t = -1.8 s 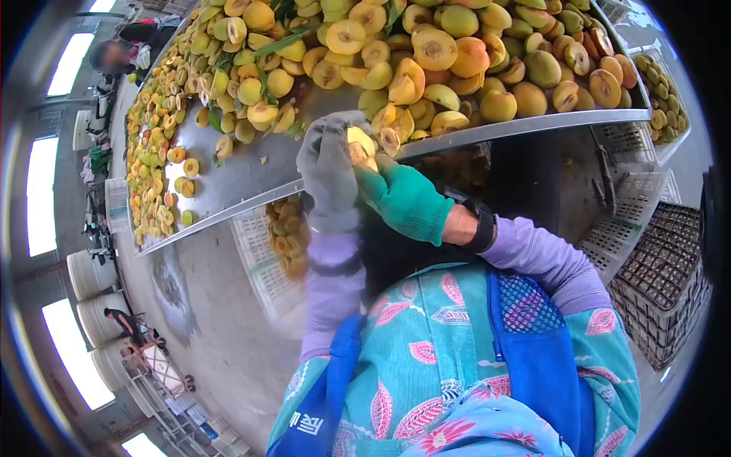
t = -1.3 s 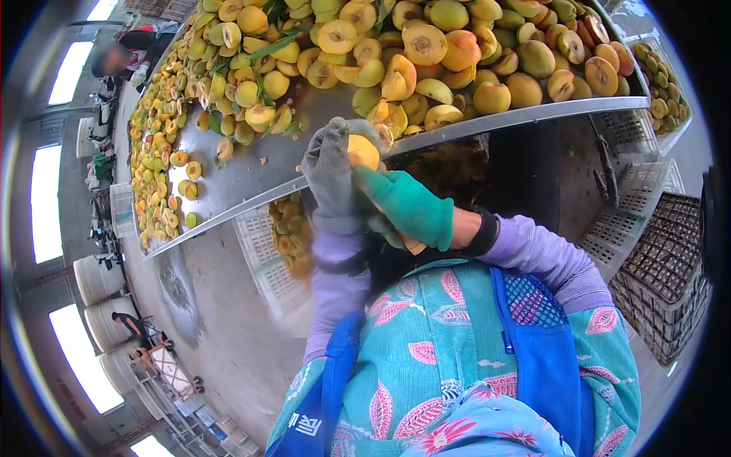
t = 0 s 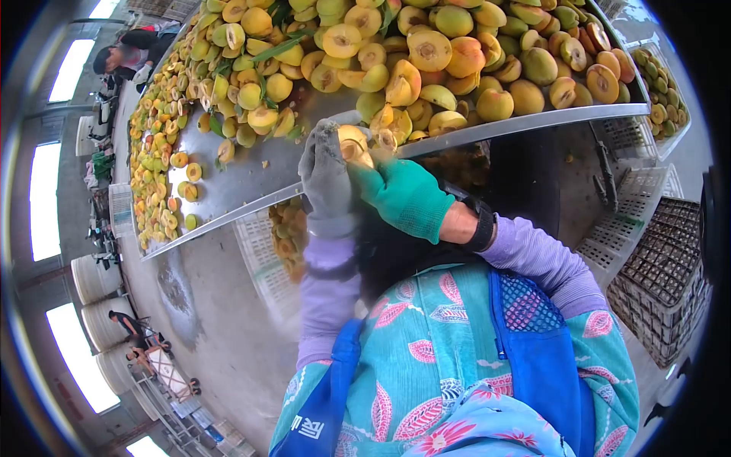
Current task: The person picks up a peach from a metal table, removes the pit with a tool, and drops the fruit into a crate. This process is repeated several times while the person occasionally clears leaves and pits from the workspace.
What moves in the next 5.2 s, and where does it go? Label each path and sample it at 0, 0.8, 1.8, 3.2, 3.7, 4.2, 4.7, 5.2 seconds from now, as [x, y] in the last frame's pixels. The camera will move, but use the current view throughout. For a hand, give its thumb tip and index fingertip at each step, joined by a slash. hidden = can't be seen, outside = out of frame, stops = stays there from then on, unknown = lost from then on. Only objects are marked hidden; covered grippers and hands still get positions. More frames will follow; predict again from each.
wooden-handled pitting tool: [377, 177] [393, 211] [366, 164] [390, 202] [397, 188] [388, 178] [393, 199] [435, 186]
yellow-green peach half: [371, 105] [371, 105] [371, 105] [364, 141] [366, 128] [367, 140] [357, 132] hidden
left hand: [324, 128]/[348, 121] [332, 129]/[352, 132] [295, 122]/[326, 102] [340, 123]/[358, 116] [349, 108]/[364, 104] [339, 119]/[363, 117] [341, 110]/[364, 118] [382, 116]/[360, 106]
right hand: [353, 175]/[363, 171] [367, 167]/[376, 201] [347, 150]/[366, 147] [362, 148]/[365, 185] [367, 144]/[372, 180] [368, 161]/[359, 169] [371, 151]/[380, 189] [424, 140]/[417, 174]

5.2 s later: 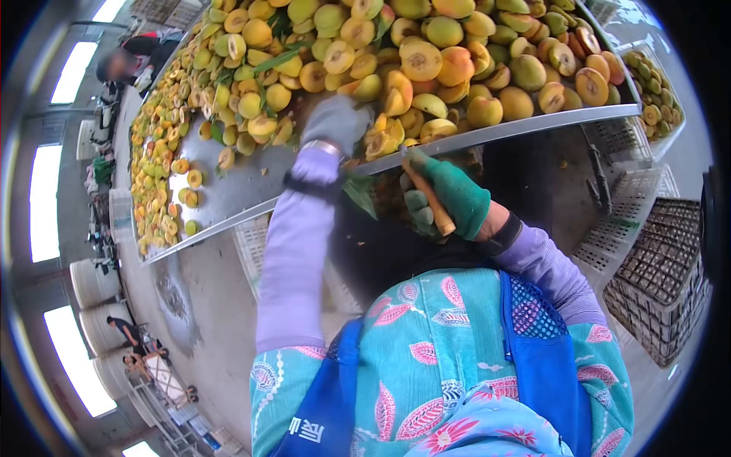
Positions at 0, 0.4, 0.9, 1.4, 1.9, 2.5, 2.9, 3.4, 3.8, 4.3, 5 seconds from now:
wooden-handled pitting tool: [425, 190] [378, 173] [367, 180] [379, 211] [402, 200] [403, 165] [394, 184] [408, 204] [399, 212] [408, 206] [391, 208]
yellow peach half: hidden [310, 142] [344, 154] [359, 151] [366, 154] hidden hidden hidden hidden hidden hidden
yellow peach half: hidden [384, 135] [384, 135] [384, 135] [384, 135] [365, 146] [373, 154] [378, 148] [381, 151] [391, 147] [390, 154]
left hand: [375, 124]/[354, 115] [296, 150]/[308, 124] [323, 144]/[334, 131] [335, 128]/[352, 126] [358, 136]/[373, 128] [353, 139]/[351, 119] [365, 147]/[360, 130] [356, 140]/[359, 136] [362, 129]/[375, 131] [379, 126]/[391, 130] [407, 121]/[418, 129]
right hand: [414, 146]/[408, 179] [362, 168]/[373, 179] [352, 171]/[364, 170] [350, 168]/[353, 186] [366, 160]/[378, 197] [391, 127]/[388, 143] [375, 172]/[384, 179] [376, 169]/[379, 197] [374, 165]/[370, 195] [382, 159]/[384, 199] [377, 151]/[374, 190]

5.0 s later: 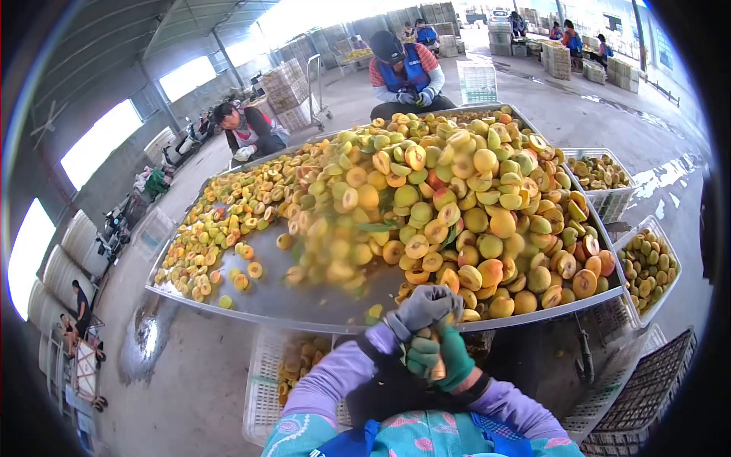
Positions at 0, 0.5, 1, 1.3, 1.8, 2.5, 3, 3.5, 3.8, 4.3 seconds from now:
wooden-handled pitting tool: [433, 348] [428, 352] [414, 365] [408, 359] [435, 343] [436, 345] [417, 340] [421, 345] [423, 356] [431, 350]
yellow peach half: [437, 320] [423, 321] [405, 339] [401, 326] hidden hidden hidden hidden hidden hidden
pale yellow peach half: hidden hidden hidden hidden hidden [334, 294] [409, 317] [417, 321] [420, 320] [431, 318]
left hand: [456, 302]/[459, 309] [438, 303]/[443, 306] [429, 330]/[427, 335] [391, 308]/[404, 313] [293, 304]/[287, 303] [335, 298]/[335, 284] [401, 308]/[409, 300] [409, 306]/[411, 304] [412, 305]/[416, 304] [428, 294]/[438, 307]
right hand: [435, 315]/[428, 335] [424, 321]/[420, 343] [408, 338]/[402, 359] [398, 332]/[396, 355] [432, 317]/[423, 335] [430, 322]/[424, 339] [411, 334]/[418, 337] [412, 331]/[410, 341] [417, 327]/[408, 345] [427, 322]/[425, 341]

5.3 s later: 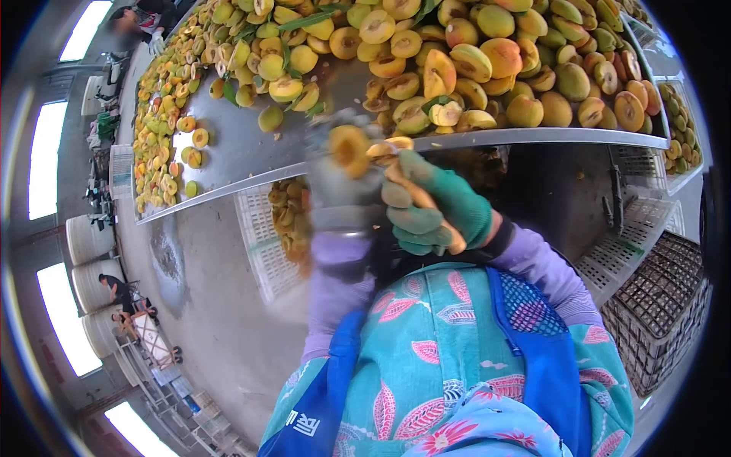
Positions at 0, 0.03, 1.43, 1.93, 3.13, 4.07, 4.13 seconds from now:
wooden-handled pitting tool: [420, 199] [427, 197] [398, 164] [412, 193] [413, 185] [389, 160] [395, 159]
pale yellow peach half: [348, 150] [325, 159] hidden hidden hidden hidden hidden
yellow peach half: hidden hidden [383, 132] [399, 130] [379, 127] hidden hidden
left hand: [312, 128]/[338, 120] [294, 139]/[316, 128] [353, 108]/[371, 103] [387, 101]/[401, 106] [351, 104]/[383, 102] [342, 108]/[380, 97] [348, 105]/[385, 96]
right hand: [408, 153]/[407, 198] [411, 156]/[408, 204] [381, 163]/[390, 159] [392, 140]/[385, 176] [397, 142]/[402, 179] [371, 155]/[381, 146] [377, 156]/[386, 144]

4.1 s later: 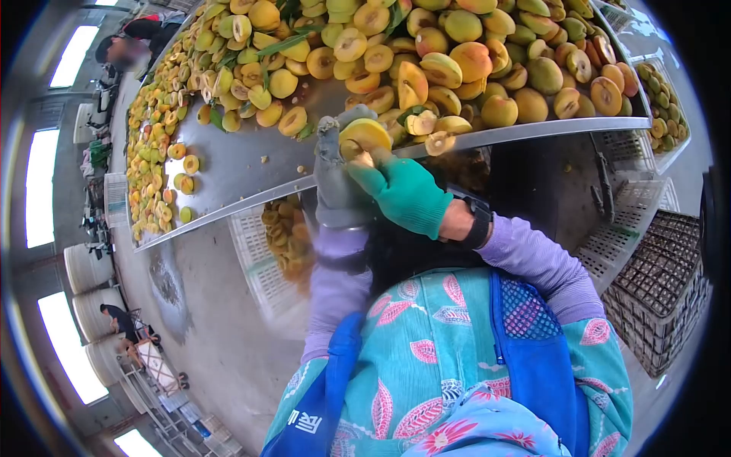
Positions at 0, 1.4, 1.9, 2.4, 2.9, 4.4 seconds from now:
wooden-handled pitting tool: [373, 171] [404, 167] [408, 167] [416, 200] [419, 195] [393, 226]
yellow peach half: hidden [384, 146] [390, 149] [396, 140] [396, 129] [374, 180]
left hand: [324, 125]/[359, 112] [367, 122]/[389, 118] [381, 127]/[394, 119] [375, 117]/[389, 117] [375, 108]/[382, 106] [338, 152]/[385, 149]
right hand: [355, 170]/[364, 158] [396, 179]/[388, 156] [405, 182]/[393, 152] [395, 152]/[388, 181] [396, 130]/[392, 174] [365, 181]/[373, 225]

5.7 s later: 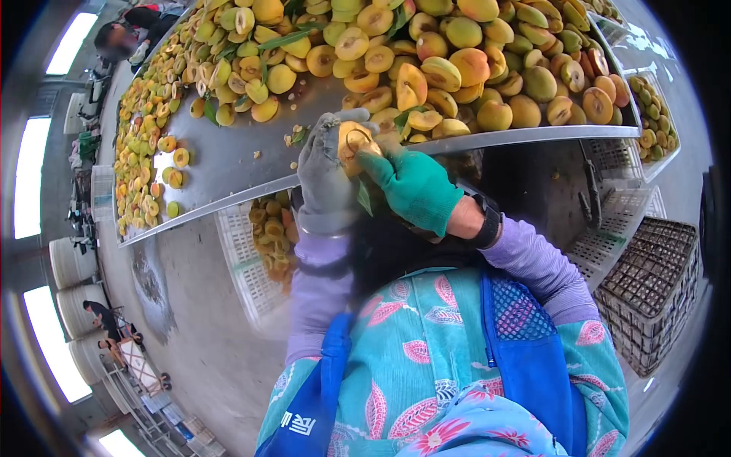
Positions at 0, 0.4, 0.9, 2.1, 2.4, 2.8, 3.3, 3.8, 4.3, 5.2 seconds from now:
wooden-handled pitting tool: [377, 163] [386, 198] [387, 200] [443, 153] [442, 151] [403, 161] [407, 168] [407, 195] [377, 217] [432, 141]
yellow-orange peach half: [355, 144] [362, 142] [375, 133] hidden hidden hidden hidden hidden hidden hidden
yellow peach half: hidden hidden hidden hidden [398, 118] [383, 137] [387, 145] [403, 139] [302, 169] hidden
left hand: [335, 122]/[358, 118] [331, 118]/[357, 117] [356, 109]/[383, 117] [417, 131]/[388, 108] [409, 129]/[385, 109] [367, 122]/[377, 112] [373, 123]/[379, 115] [402, 112]/[419, 123] [280, 157]/[298, 144] [361, 103]/[363, 87]
right hand: [364, 163]/[376, 162] [362, 162]/[361, 181] [372, 149]/[362, 191] [437, 125]/[429, 140] [425, 139]/[424, 141] [391, 153]/[404, 163] [394, 155]/[382, 173] [394, 140]/[380, 178] [357, 180]/[368, 221] [421, 105]/[415, 132]

